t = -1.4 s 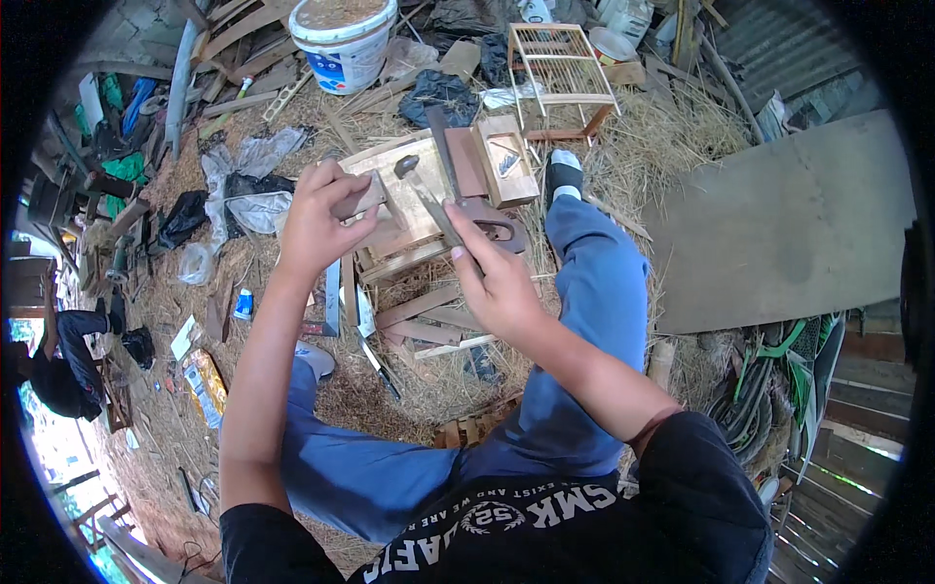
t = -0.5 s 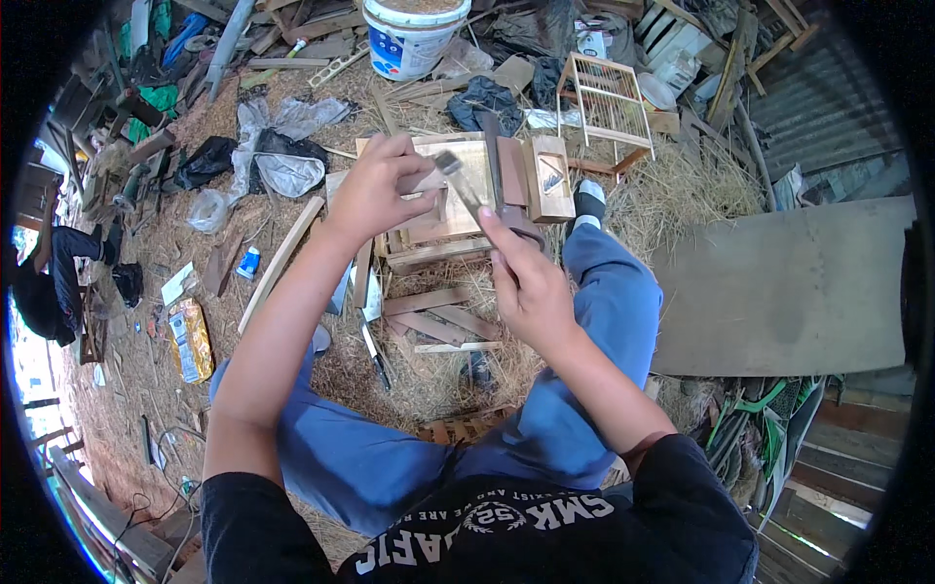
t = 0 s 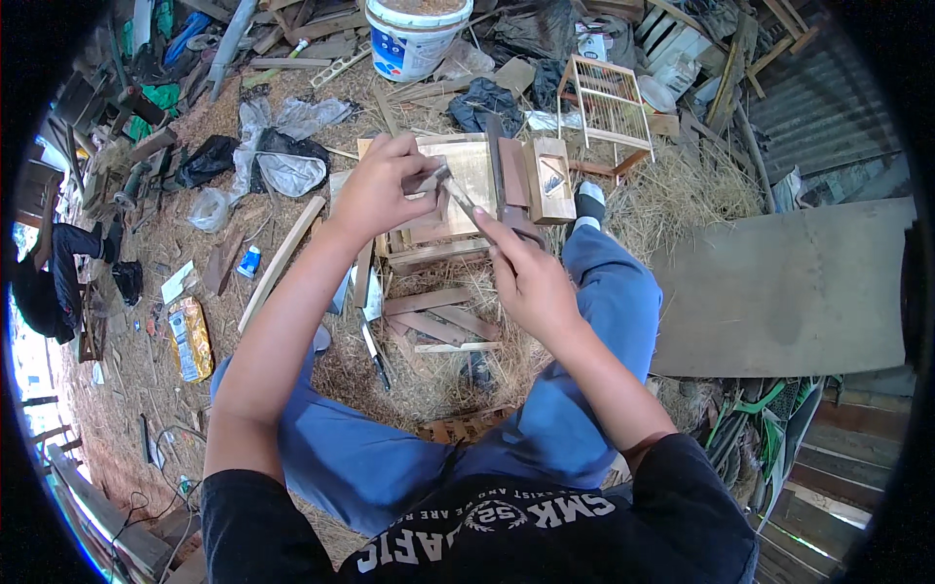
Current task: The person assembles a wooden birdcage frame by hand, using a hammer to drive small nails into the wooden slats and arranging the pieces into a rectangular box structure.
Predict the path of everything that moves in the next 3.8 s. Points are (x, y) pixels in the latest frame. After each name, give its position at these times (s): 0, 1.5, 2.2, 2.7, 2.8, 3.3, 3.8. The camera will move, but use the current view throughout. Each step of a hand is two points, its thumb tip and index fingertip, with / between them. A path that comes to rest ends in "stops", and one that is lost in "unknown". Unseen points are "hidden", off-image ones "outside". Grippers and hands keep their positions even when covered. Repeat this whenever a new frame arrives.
small hammer with wooden handle: (469, 209) (505, 200) (484, 229) (471, 211) (480, 206) (478, 209) (494, 208)
right hand: (501, 261)/(483, 221) (519, 239)/(515, 192) (490, 255)/(487, 224) (496, 260)/(484, 217) (502, 258)/(491, 214) (501, 257)/(489, 216) (508, 252)/(505, 207)

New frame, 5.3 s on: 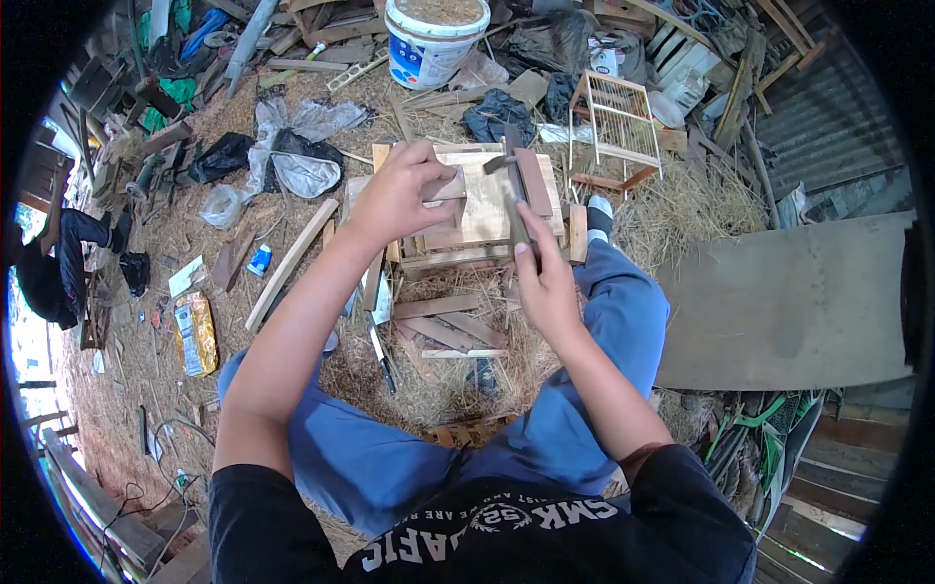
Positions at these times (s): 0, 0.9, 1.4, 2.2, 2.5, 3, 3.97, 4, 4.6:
small hammer with wooden handle: (514, 213) (495, 224) hidden hidden hidden (486, 226) stops
rectangular wooden box frame: (441, 204) (413, 237) (411, 277) (391, 262) (391, 271) (414, 285) (423, 165) (430, 165) (435, 198)
left hand: (445, 206)/(447, 177) (381, 217)/(381, 177) (364, 214)/(362, 190) (308, 252)/(323, 206) (302, 270)/(318, 215) (312, 274)/(345, 223) (375, 169)/(400, 181) (372, 166)/(398, 177) (403, 199)/(393, 239)
right hand: (518, 251)/(516, 210) (515, 216)/(507, 198) (417, 248)/(395, 209) (391, 273)/(301, 226) (392, 286)/(312, 237) (410, 303)/(320, 245) (584, 257)/(583, 234) (584, 253)/(582, 230) (587, 238)/(589, 234)

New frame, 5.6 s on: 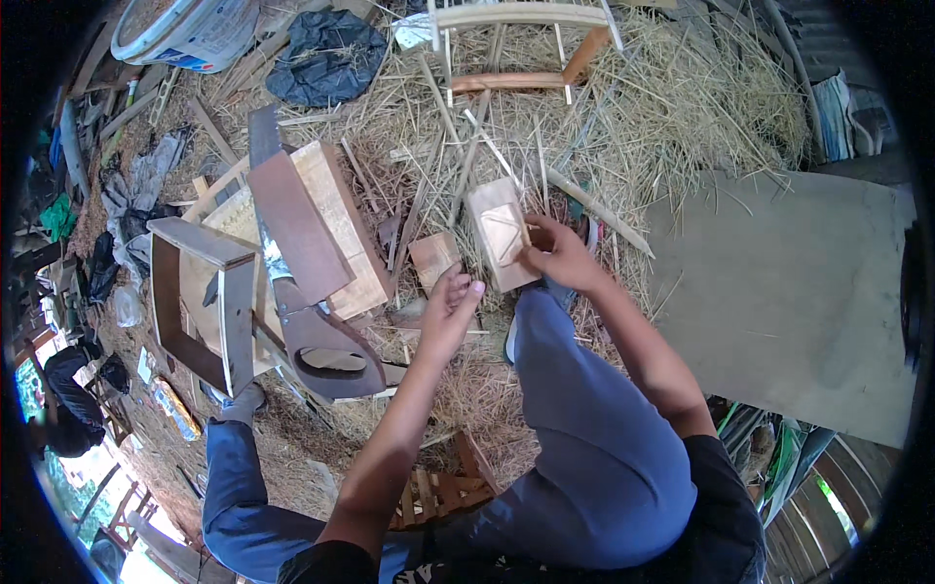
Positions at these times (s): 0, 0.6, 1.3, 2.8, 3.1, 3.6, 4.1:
wooden block with carved nail tray: (503, 234) (462, 291) (458, 287) stops
left hand: (476, 283)/(463, 268) (464, 313)/(449, 295) (461, 309)/(437, 291) (454, 292)/(437, 274) (451, 290)/(431, 275) stops
right hand: (526, 250)/(522, 218) (491, 207)/(492, 199) (472, 209)/(473, 197) (470, 208)/(472, 201) (480, 203)/(482, 188) (461, 259)/(455, 249) (455, 281)/(449, 271)

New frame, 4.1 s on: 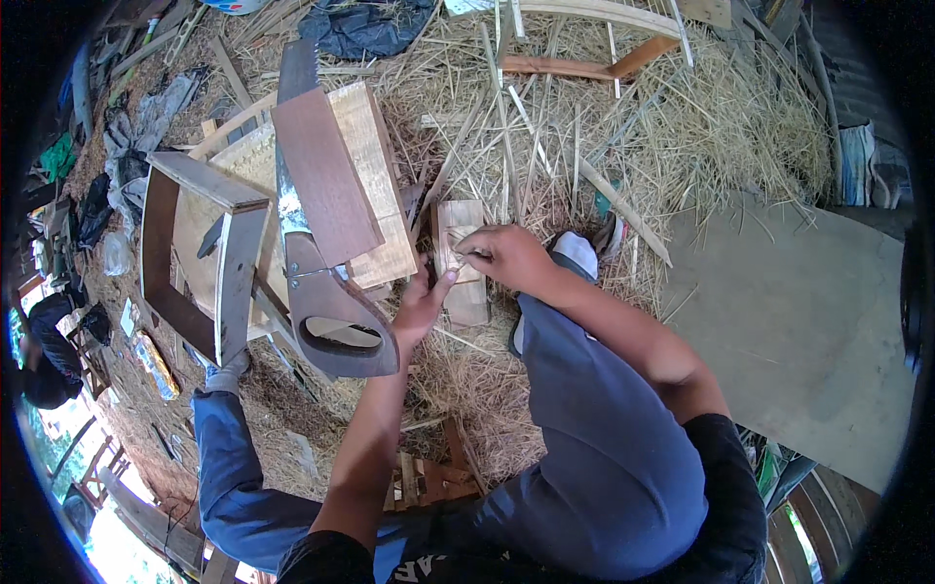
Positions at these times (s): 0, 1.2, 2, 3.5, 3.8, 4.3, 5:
left hand: (453, 272)/(442, 253) (448, 274)/(425, 255) (450, 268)/(425, 242) (474, 279)/(427, 244) (455, 266)/(429, 237) (457, 266)/(425, 237) (461, 263)/(434, 233)
right hand: (467, 262)/(462, 251) (490, 183)/(487, 183) (492, 191)/(491, 180) (471, 244)/(471, 231) (506, 205)/(498, 198) (513, 215)/(515, 208) (502, 204)/(507, 200)

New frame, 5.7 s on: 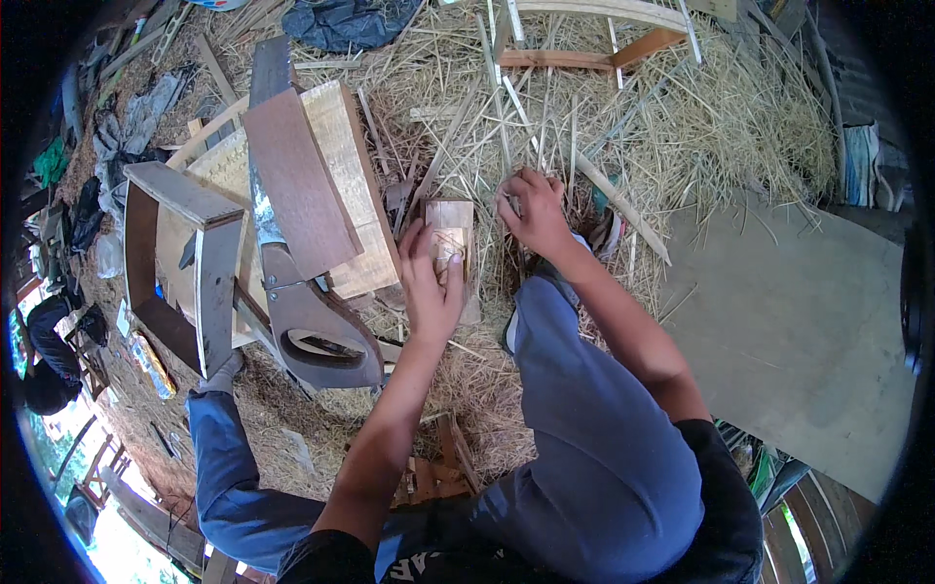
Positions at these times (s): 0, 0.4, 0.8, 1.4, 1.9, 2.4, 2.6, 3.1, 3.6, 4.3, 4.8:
left hand: (453, 258)/(429, 224) (463, 234)/(464, 215) (460, 245)/(458, 241) (449, 269)/(445, 253) (456, 269)/(453, 250) (456, 266)/(454, 249) (457, 262)/(455, 248) (459, 250)/(460, 237) (443, 256)/(434, 236) (441, 267)/(431, 238) (442, 263)/(434, 239)
right hand: (497, 205)/(504, 193) (491, 223)/(496, 214) (495, 236)/(493, 227) (503, 202)/(500, 202) (499, 193)/(498, 187) (497, 184)/(502, 186) (501, 185)/(503, 182) (534, 159)/(539, 163) (475, 225)/(476, 217) (499, 192)/(500, 189) (503, 191)/(503, 189)

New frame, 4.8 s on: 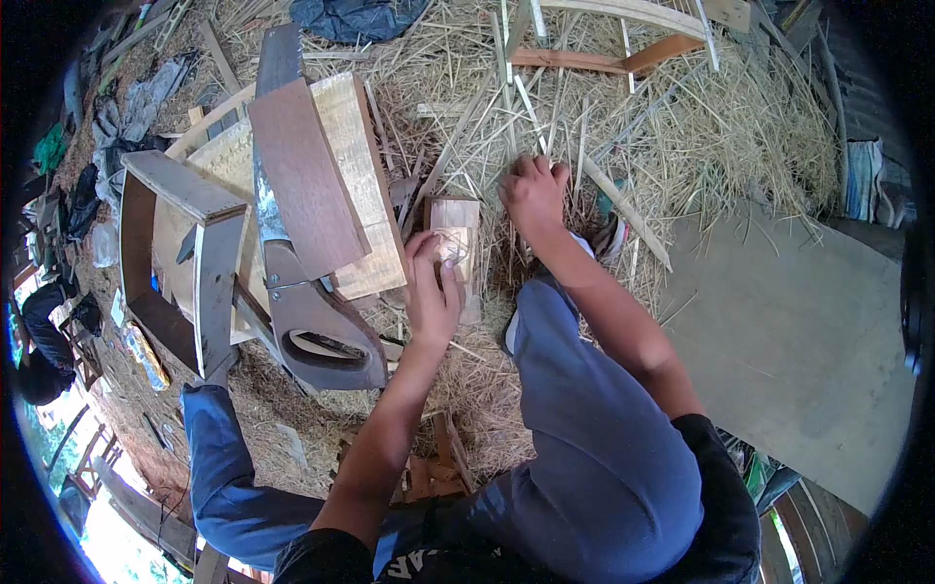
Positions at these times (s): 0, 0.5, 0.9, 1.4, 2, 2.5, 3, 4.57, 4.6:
wooden block with carved nail tray: (453, 257) (455, 257) (453, 258) (454, 259) (454, 257) (450, 256) (452, 253) (435, 330) (418, 323)
left hand: (445, 262)/(438, 237) (449, 260)/(438, 236) (449, 263)/(437, 235) (451, 263)/(438, 236) (452, 264)/(438, 237) (475, 290)/(421, 248) (478, 293)/(424, 247) (217, 384)/(175, 293) (161, 329)/(143, 263)
right hand: (508, 190)/(508, 189) (503, 191)/(507, 181) (508, 196)/(512, 182) (516, 208)/(522, 197) (528, 195)/(537, 192) (476, 241)/(469, 231) (472, 252)/(457, 239) (564, 374)/(583, 266) (550, 373)/(568, 266)

